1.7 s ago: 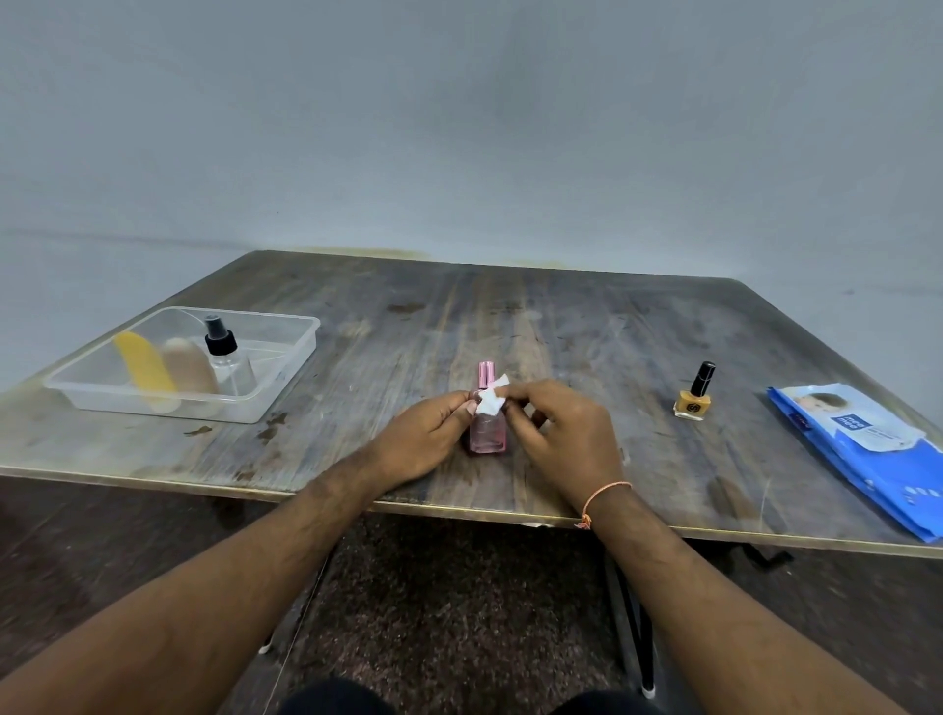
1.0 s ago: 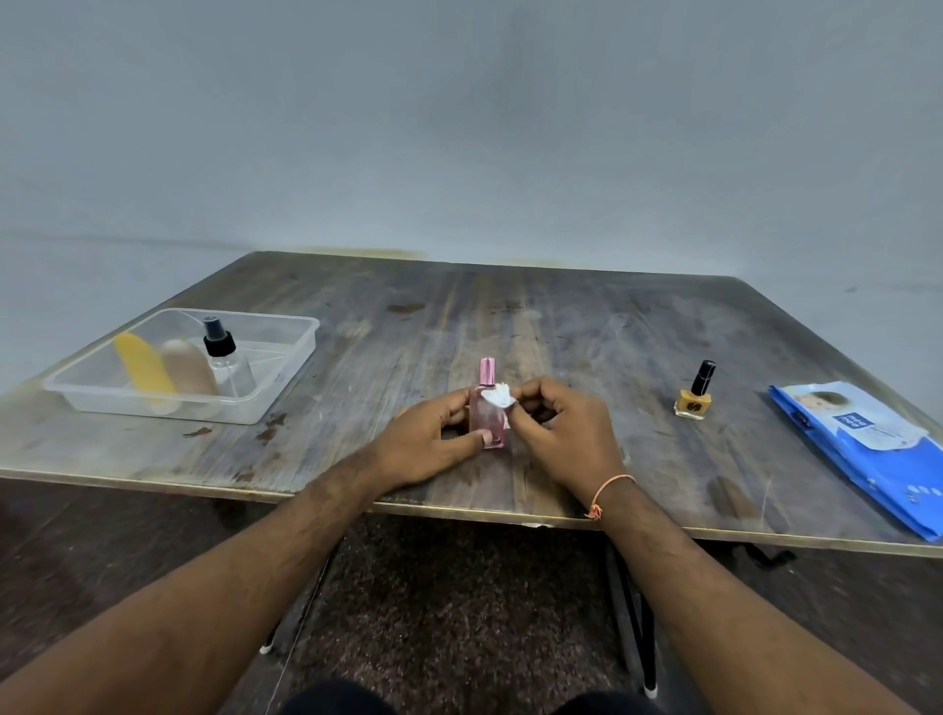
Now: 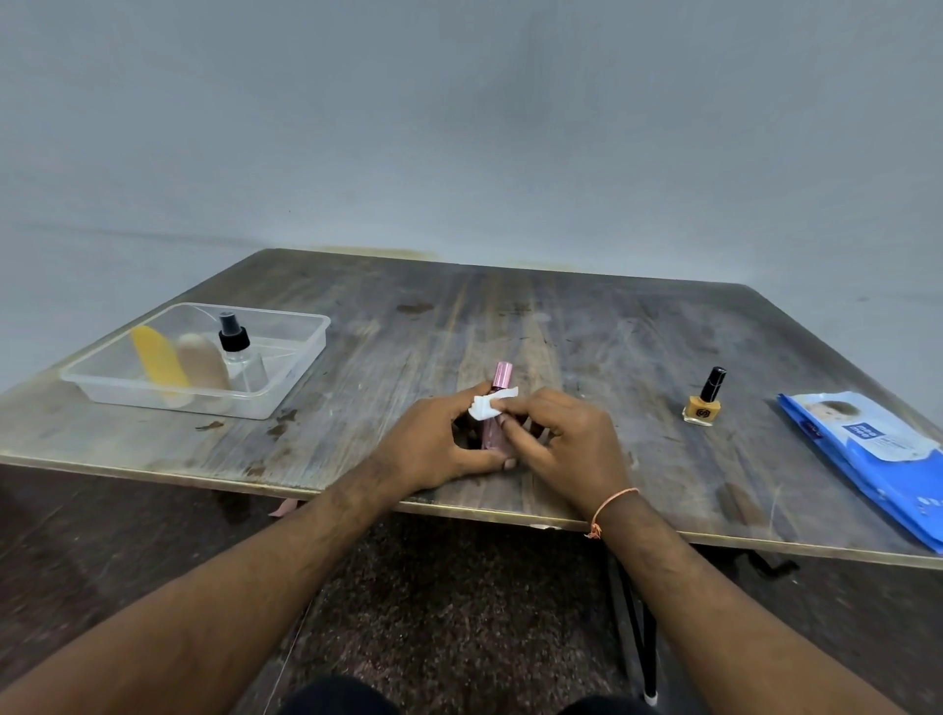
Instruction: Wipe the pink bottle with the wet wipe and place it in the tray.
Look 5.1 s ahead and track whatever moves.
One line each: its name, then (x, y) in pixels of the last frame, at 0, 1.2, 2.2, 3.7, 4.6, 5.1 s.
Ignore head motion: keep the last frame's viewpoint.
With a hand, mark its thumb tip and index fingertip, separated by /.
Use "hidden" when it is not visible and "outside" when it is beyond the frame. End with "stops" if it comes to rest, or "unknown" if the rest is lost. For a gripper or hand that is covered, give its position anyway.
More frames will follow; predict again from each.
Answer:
white wet wipe: (491, 404) (488, 415) (486, 424) (481, 411) (477, 440) (497, 417)
left hand: (511, 461)/(505, 381) (503, 455)/(498, 382) (490, 430)/(502, 401) (494, 452)/(493, 382) (492, 454)/(494, 380) (499, 449)/(502, 393)
right hand: (508, 417)/(498, 398) (512, 424)/(501, 412) (505, 427)/(497, 417) (505, 423)/(493, 408) (498, 445)/(487, 433) (509, 424)/(511, 409)

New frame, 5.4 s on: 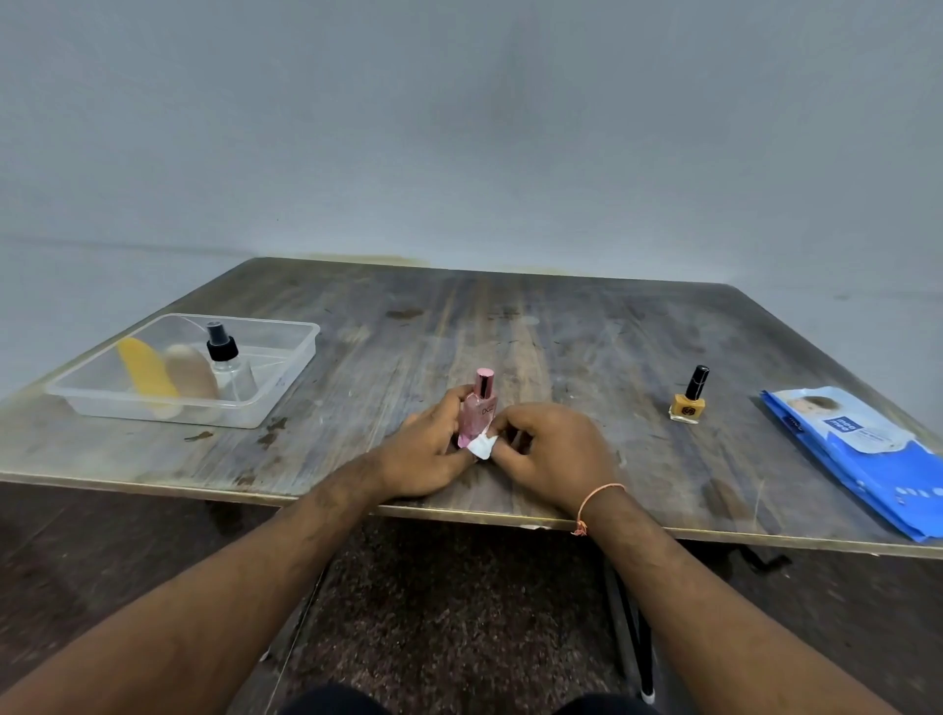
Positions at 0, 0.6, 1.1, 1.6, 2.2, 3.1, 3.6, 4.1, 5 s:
pink perfume bottle: (477, 413) (466, 409) (446, 400) (445, 394) (333, 336) (4, 294) (41, 342) (78, 384) (111, 385)
white wet wipe: (482, 445) (498, 425) (476, 450) (476, 441) stops
left hand: (494, 449)/(485, 389) (480, 430)/(476, 405) (453, 417)/(456, 397) (450, 416)/(438, 383) (338, 349)/(342, 316) (48, 309)/(56, 283) (72, 335)/(81, 316) (103, 373)/(114, 357) (131, 305)/(142, 257)
right hand: (494, 441)/(494, 434) (518, 426)/(504, 399) (492, 466)/(489, 457) (496, 419)/(492, 407) (355, 346)/(364, 307) (47, 283)/(92, 292) (53, 329)/(109, 331) (87, 373)/(132, 354) (150, 322)/(153, 265)

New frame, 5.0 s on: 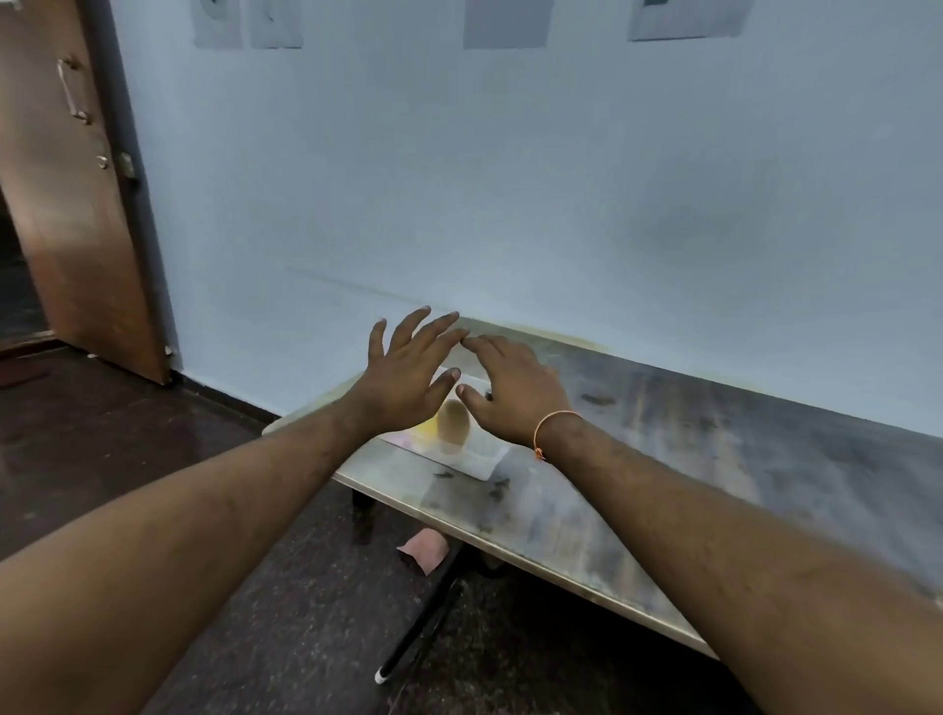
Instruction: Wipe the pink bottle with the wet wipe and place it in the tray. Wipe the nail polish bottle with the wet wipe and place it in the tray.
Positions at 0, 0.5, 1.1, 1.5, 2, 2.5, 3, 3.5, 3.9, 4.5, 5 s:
white wet wipe: (704, 565) (704, 565) (731, 573) (747, 566) (747, 570) (911, 631) outside outside outside (747, 520) (731, 523)
yellow nail polish bottle with black cap: outside outside outside outside outside outside outside outside (789, 546) (720, 538) (719, 539)
left hand: (452, 369)/(459, 331) (654, 552)/(657, 515) (727, 588)/(708, 550) (726, 567)/(734, 552) (728, 566)/(733, 562) (730, 546)/(736, 549) outside/(903, 565) outside (774, 571)/(777, 555) (709, 556)/(726, 540) (711, 551)/(721, 547)
right hand: (460, 385)/(466, 339) (709, 543)/(705, 507) (730, 583)/(726, 561) (743, 580)/(734, 552) (749, 580)/(746, 569) (918, 639)/(917, 631) outside outside outside (748, 526)/(742, 537) (738, 532)/(734, 522)

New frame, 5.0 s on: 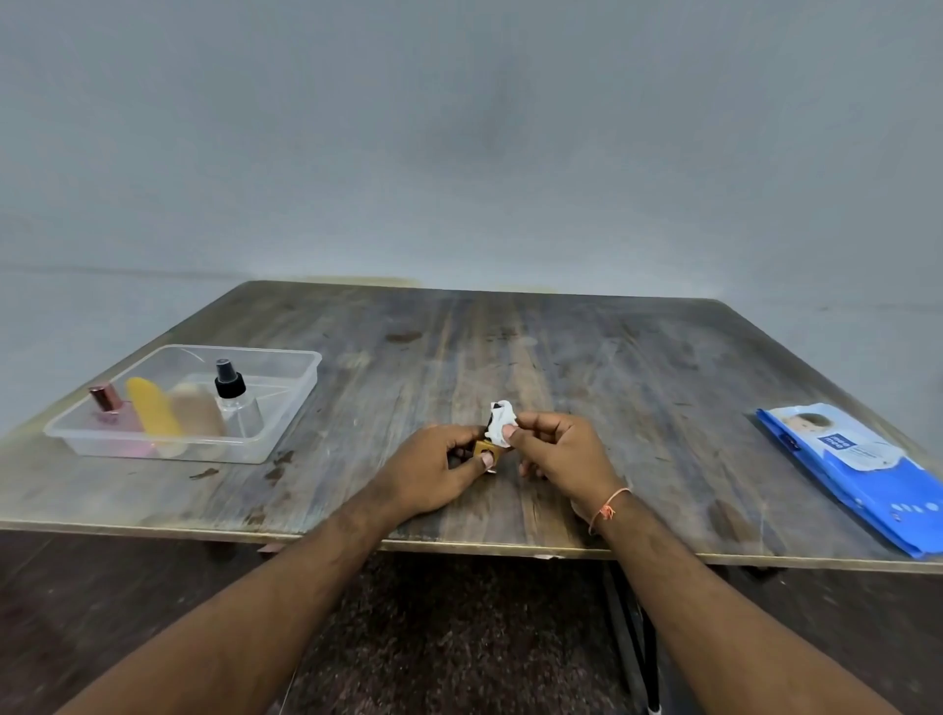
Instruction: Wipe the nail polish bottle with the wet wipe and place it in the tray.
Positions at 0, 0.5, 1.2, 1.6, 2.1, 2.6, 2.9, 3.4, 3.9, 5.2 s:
left hand: (489, 454)/(500, 447) (495, 458)/(488, 468) (500, 463)/(491, 471) (498, 462)/(501, 467) (498, 467)/(497, 449) (492, 466)/(488, 457) (482, 465)/(491, 459) (493, 459)/(494, 438) (487, 459)/(484, 432) (490, 463)/(487, 442)
right hand: (508, 429)/(504, 420) (491, 434)/(495, 435) (494, 435)/(500, 436) (496, 429)/(501, 433) (508, 417)/(516, 442) (509, 424)/(501, 432) (528, 426)/(517, 441) (502, 426)/(504, 428) (491, 445)/(505, 447) (504, 426)/(508, 425)

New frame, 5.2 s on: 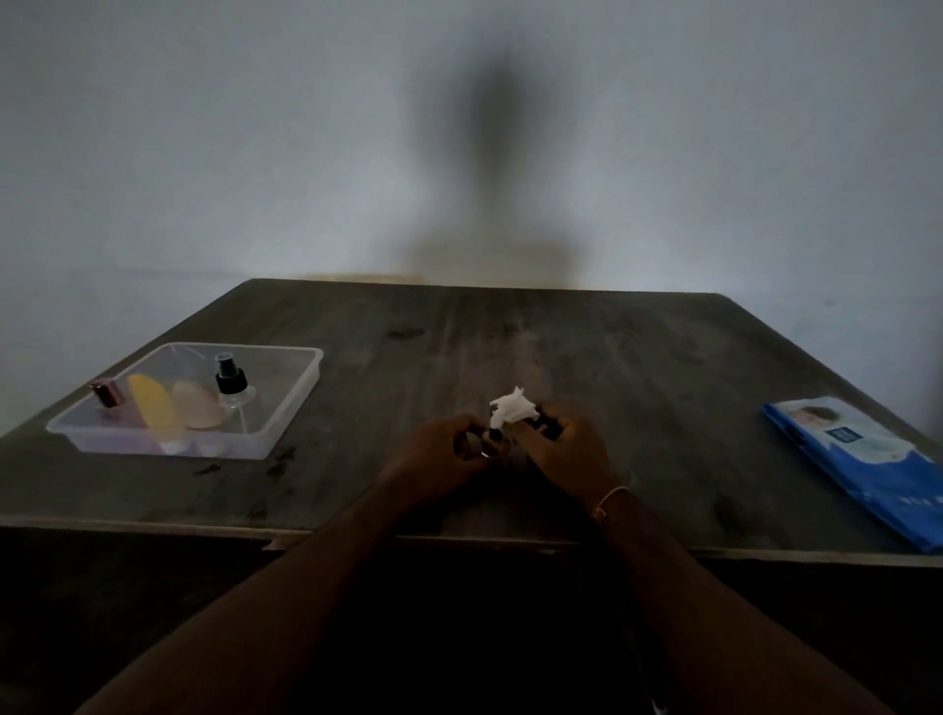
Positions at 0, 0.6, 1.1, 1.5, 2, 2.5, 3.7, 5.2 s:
white wet wipe: (513, 408) (486, 431) (506, 405) (500, 414) (507, 414) (507, 415) (518, 413) (491, 428)
yellow nail polish bottle with black cap: (492, 435) (489, 428) (486, 421) (478, 406) (488, 407) (498, 405) (488, 428) (443, 379)
left hand: (493, 458)/(490, 437) (501, 452)/(487, 432) (502, 443)/(488, 441) (469, 431)/(483, 434) (466, 422)/(489, 421) (486, 425)/(493, 403) (500, 453)/(504, 434) (447, 395)/(449, 392)
right hand: (507, 420)/(510, 420) (488, 439)/(502, 442) (504, 416)/(511, 431) (497, 428)/(500, 428) (501, 424)/(496, 409) (495, 433)/(491, 417) (507, 419)/(511, 428) (506, 436)/(511, 416)

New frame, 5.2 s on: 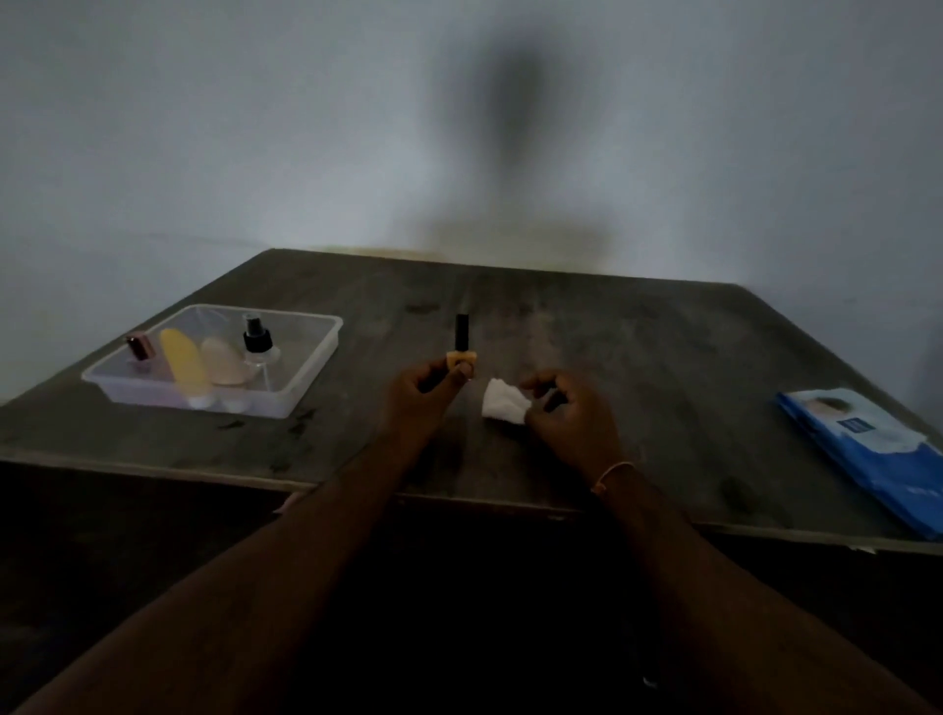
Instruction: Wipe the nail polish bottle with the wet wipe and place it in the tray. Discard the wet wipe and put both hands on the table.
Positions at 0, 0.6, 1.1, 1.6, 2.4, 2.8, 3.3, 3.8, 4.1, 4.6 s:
yellow nail polish bottle with black cap: (461, 351) (498, 347) (320, 260) (86, 274) (95, 338) (109, 354) (102, 369) (107, 371) stops
left hand: (465, 367)/(467, 364) (483, 369)/(489, 359) (303, 271)/(318, 259) (88, 293)/(106, 271) (103, 356)/(106, 334) (113, 376)/(129, 360) (87, 361)/(116, 348) (131, 306)/(117, 239) (316, 348)/(309, 279) (469, 445)/(469, 389)
right hand: (521, 408)/(526, 390) (507, 374)/(514, 355) (323, 273)/(334, 277) (66, 279)/(113, 281) (72, 328)/(120, 339) (107, 357)/(141, 358) (101, 366)/(131, 365) (117, 307)/(134, 239) (309, 347)/(324, 270) (508, 434)/(512, 383)

